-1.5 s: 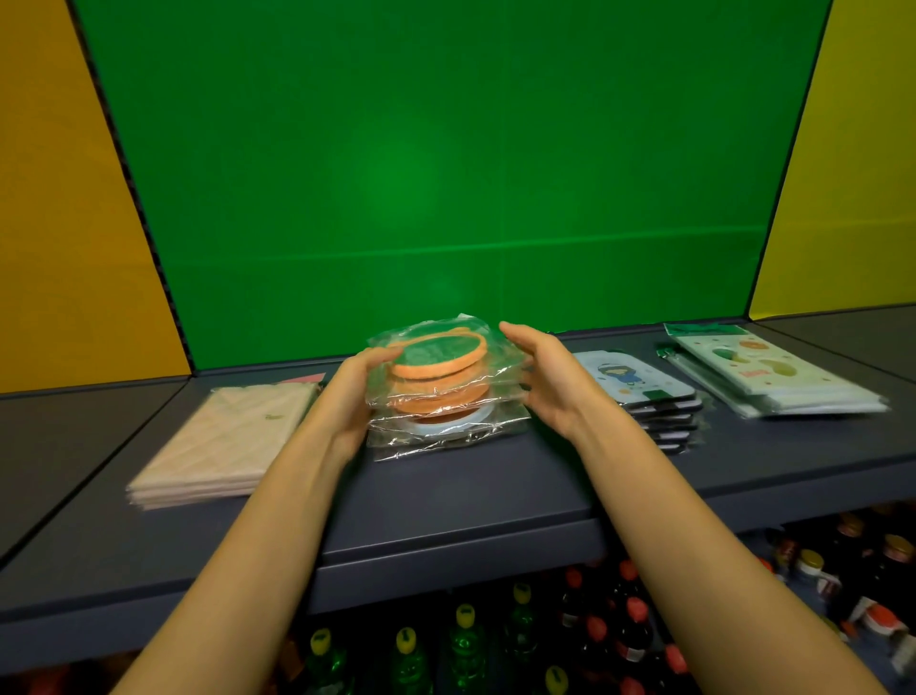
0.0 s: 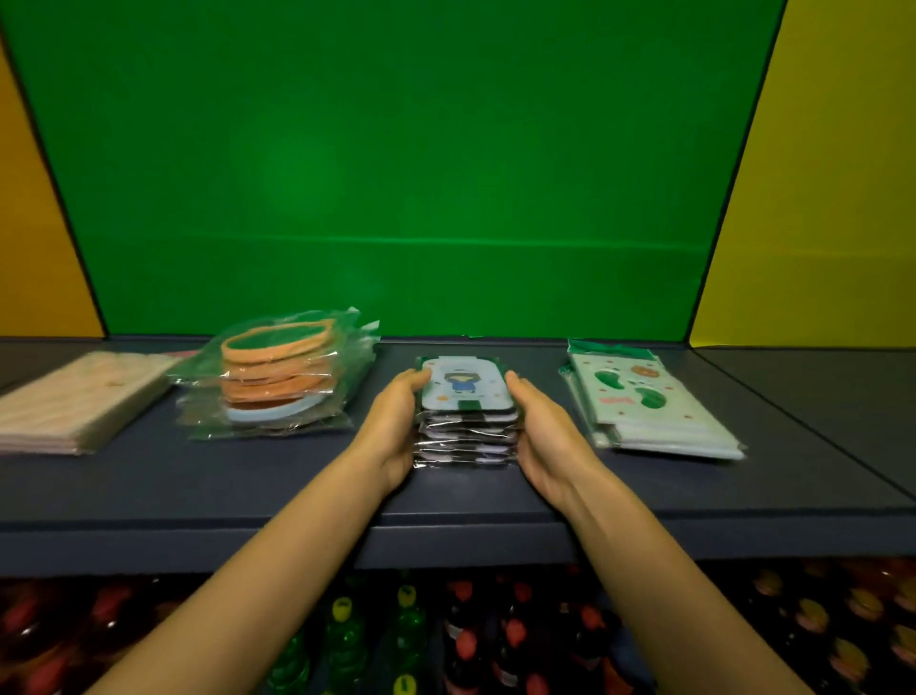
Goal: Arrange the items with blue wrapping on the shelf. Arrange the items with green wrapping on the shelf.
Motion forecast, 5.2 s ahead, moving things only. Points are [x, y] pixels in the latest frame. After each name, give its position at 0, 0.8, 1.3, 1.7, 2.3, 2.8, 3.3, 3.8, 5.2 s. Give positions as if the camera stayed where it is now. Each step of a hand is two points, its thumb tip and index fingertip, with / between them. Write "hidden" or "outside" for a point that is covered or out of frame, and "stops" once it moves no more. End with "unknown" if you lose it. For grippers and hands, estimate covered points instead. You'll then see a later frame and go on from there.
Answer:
stack of blue cartoon packets: [467, 406] [472, 389] [468, 391] [462, 384] stops
stack of green footprint packets: [644, 400] [644, 400] [644, 400] [644, 400] [644, 400] [648, 398] [639, 395] [632, 396] [614, 390]
left hand: [431, 377]/[450, 377] [455, 374]/[470, 371] [473, 449]/[458, 373] [453, 441]/[451, 371] [629, 457]/[593, 368] [660, 457]/[618, 376] [641, 443]/[615, 378] [614, 361]/[607, 366] [611, 371]/[599, 360]
right hand: [499, 375]/[494, 377] [502, 372]/[508, 367] [469, 451]/[487, 371] [463, 436]/[484, 369] [679, 412]/[699, 345] [690, 462]/[667, 379] [675, 444]/[660, 379] [698, 364]/[667, 368] [654, 375]/[633, 366]

